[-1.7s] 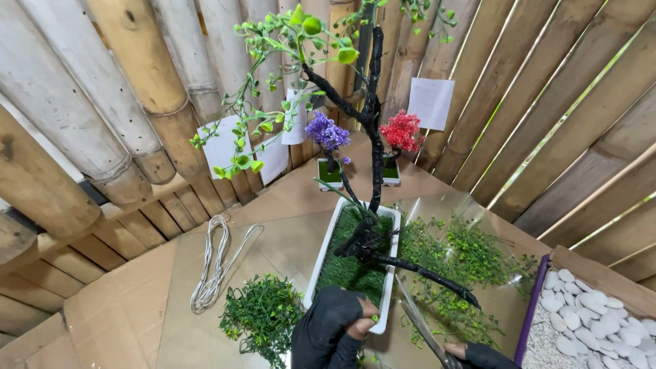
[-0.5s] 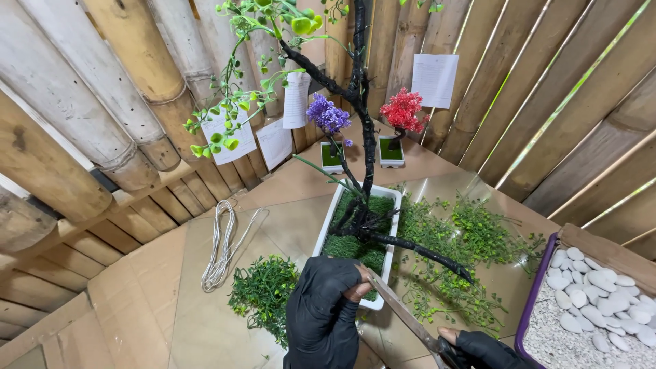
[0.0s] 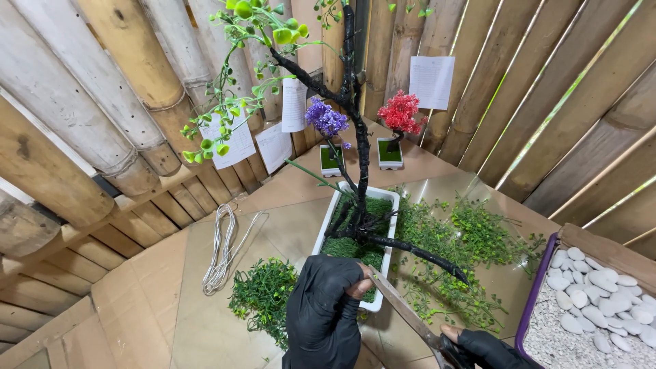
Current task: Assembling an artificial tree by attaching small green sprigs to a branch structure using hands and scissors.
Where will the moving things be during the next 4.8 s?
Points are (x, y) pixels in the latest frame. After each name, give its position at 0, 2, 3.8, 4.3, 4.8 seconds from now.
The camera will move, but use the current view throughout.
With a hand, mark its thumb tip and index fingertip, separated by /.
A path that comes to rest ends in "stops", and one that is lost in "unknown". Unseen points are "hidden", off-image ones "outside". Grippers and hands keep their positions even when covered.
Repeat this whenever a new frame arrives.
black-handled scissors: (424, 332) (445, 325) hidden hidden hidden
green sprig with round leaves: hidden (389, 329) (410, 251) (449, 272) (456, 272)
left hand: (365, 280)/(366, 273) (348, 301)/(360, 298) (340, 287)/(341, 273) (387, 321)/(386, 303) (404, 337)/(402, 315)
right hand: outside/(447, 331) (447, 352)/(448, 338) unknown

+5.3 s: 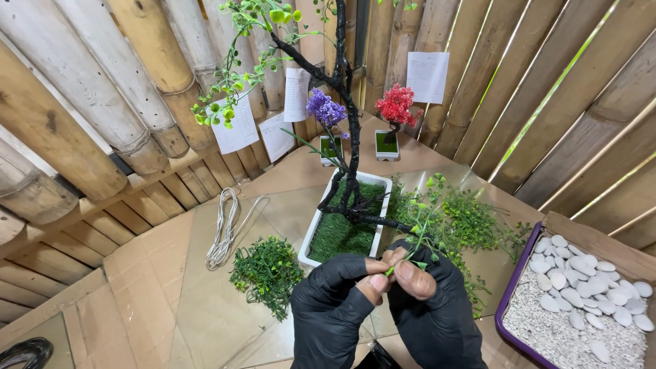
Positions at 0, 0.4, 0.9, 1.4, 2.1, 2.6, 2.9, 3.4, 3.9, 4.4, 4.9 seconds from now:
green sprig with round leaves: (421, 228) (422, 228) (427, 226) (430, 230) (424, 231) (430, 228) (429, 222) (430, 228) (426, 216) (435, 221) (434, 215)
left hand: (383, 279)/(383, 267) (383, 277)/(379, 269) (379, 274)/(377, 273) (377, 280)/(376, 279) (373, 285)/(373, 288) (380, 276)/(380, 278) (381, 276)/(381, 283) (372, 268)/(389, 272) (370, 260)/(388, 269) (371, 255)/(389, 270) (370, 254)/(388, 258)
right hand: (402, 265)/(392, 258) (403, 264)/(392, 253) (398, 266)/(392, 256) (394, 270)/(392, 260) (391, 273)/(387, 275) (397, 271)/(394, 265) (397, 269)/(393, 261) (390, 278)/(391, 254) (396, 272)/(407, 250) (394, 264)/(392, 248) (395, 258)/(397, 241)

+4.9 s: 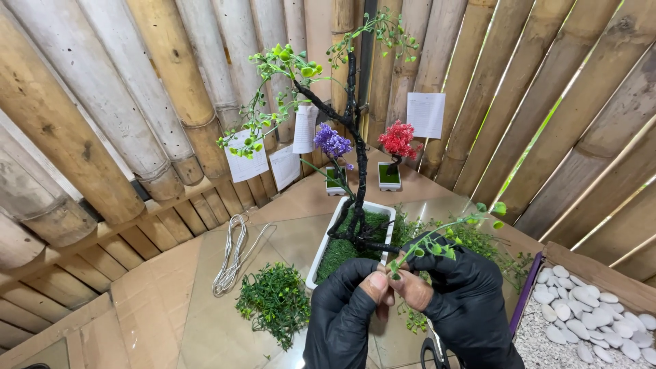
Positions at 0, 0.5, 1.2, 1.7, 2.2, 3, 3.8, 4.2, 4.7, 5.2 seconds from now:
green sprig with round leaves: (437, 239) (424, 221) (399, 200) (389, 190) (430, 97) outside (327, 3) stops
left hand: (379, 274)/(395, 279) (372, 268)/(387, 267) (370, 258)/(377, 253) (365, 253)/(371, 246) (295, 211)/(303, 198) (319, 102)/(329, 93) (347, 63)/(352, 50) (354, 64)/(355, 50) stops
right hand: (401, 279)/(402, 264) (396, 270)/(400, 260) (386, 257)/(393, 247) (388, 245)/(392, 235) (422, 155)/(428, 160) (362, 35)/(370, 51) (352, 30)/(357, 48) stops

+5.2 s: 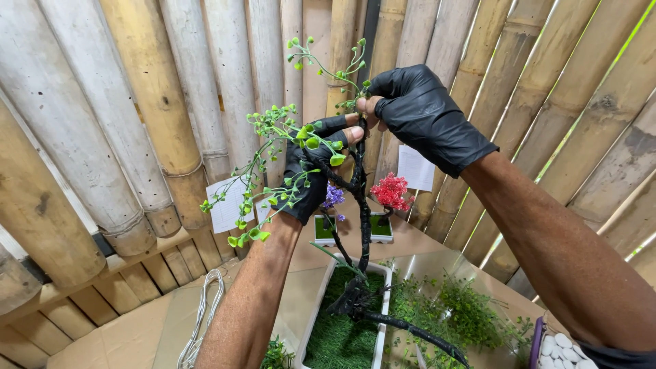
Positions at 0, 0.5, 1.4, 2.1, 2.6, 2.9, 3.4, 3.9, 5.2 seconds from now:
green sprig with round leaves: (333, 72) (333, 73) (326, 79) (326, 82) (329, 81) (332, 79) (332, 81) (337, 80) (328, 91)
left hand: (359, 134)/(358, 116) (360, 134)/(359, 117) (361, 130)/(364, 120) (351, 128)/(351, 122) (350, 128)/(360, 129) (352, 130)/(358, 125) (357, 130)/(355, 119) (358, 123)/(357, 114) (353, 128)/(365, 118)
right hand: (360, 99)/(363, 116) (362, 101)/(363, 114) (357, 103)/(369, 121) (363, 105)/(358, 99) (362, 107)/(362, 102) (362, 107)/(365, 105) (362, 106)/(366, 107) (367, 107)/(367, 107) (376, 109)/(368, 114)

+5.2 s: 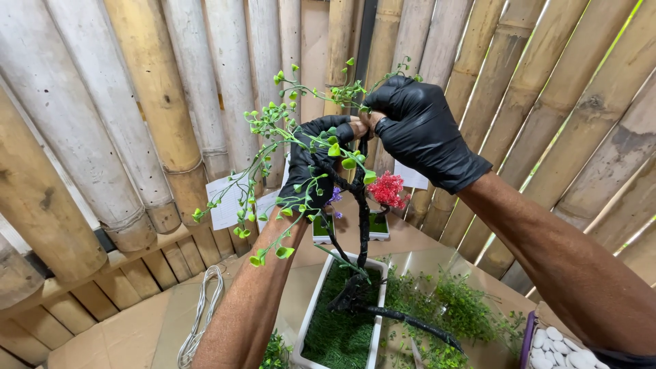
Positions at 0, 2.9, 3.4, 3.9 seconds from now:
left hand: (347, 126)/(359, 116) outside outside outside

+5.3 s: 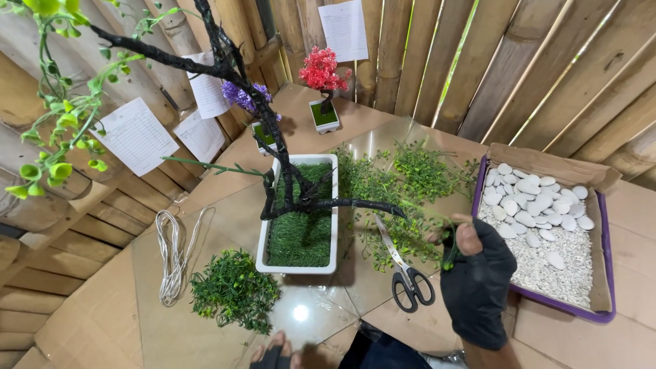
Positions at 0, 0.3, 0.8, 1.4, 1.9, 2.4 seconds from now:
small green sprig: (443, 242) (412, 285) (373, 301) (332, 293) stops
right hand: (462, 230)/(450, 218) (435, 277)/(423, 262) (398, 292)/(390, 275) (415, 265)/(416, 249) (416, 289)/(419, 274) (408, 297)/(413, 281)

